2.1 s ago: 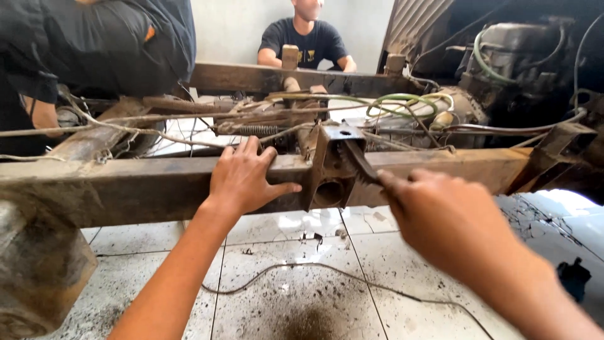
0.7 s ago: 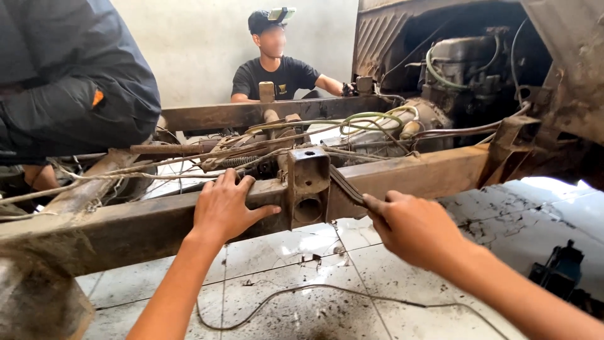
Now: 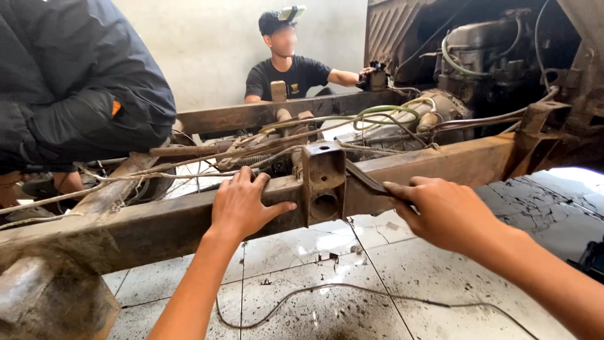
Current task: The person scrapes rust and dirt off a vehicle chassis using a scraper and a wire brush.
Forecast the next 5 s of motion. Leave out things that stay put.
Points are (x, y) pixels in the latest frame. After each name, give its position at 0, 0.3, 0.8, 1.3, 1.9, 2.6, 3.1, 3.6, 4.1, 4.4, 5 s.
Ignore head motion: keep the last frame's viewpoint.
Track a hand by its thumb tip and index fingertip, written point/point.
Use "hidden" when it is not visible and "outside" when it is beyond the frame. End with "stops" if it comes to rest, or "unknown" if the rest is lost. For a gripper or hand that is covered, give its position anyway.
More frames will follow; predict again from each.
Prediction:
black-handled wire brush: (379, 188) (388, 189) (433, 175) (395, 192) (339, 245) (336, 227) (340, 231) (335, 233) (340, 215) (343, 224) (404, 233)
right hand: (396, 204)/(385, 181) (408, 213)/(398, 191) (447, 188)/(451, 181) (402, 211)/(402, 186) (344, 262)/(341, 249) (342, 240)/(333, 241) (345, 233)/(341, 240) (340, 231)/(327, 235) (338, 216)/(326, 212) (340, 230)/(332, 223) (430, 240)/(410, 225)

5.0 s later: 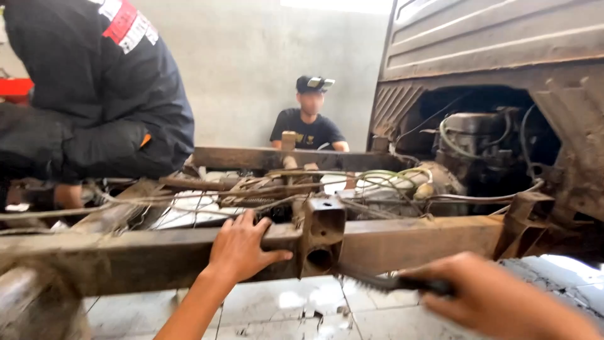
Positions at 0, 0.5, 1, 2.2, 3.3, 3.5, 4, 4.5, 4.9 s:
black-handled wire brush: (392, 282) (435, 223) (384, 240) (426, 234) (395, 265) (421, 257) (365, 255) (356, 263) (384, 246)
right hand: (415, 293)/(398, 276) (439, 231)/(435, 209) (401, 267)/(393, 236) (430, 258)/(429, 232) (391, 287)/(407, 264) (413, 283)/(416, 259) (366, 284)/(369, 249) (357, 289)/(365, 254) (377, 274)/(388, 240)

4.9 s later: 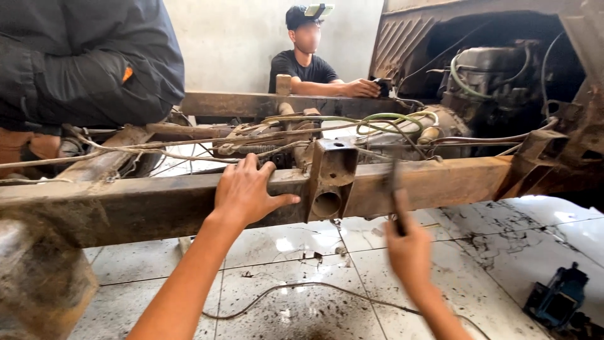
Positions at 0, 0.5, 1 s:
black-handled wire brush: (394, 196) (435, 193) (454, 191)
right hand: (386, 223)/(398, 190) (426, 224)/(433, 200) (442, 215)/(444, 209)

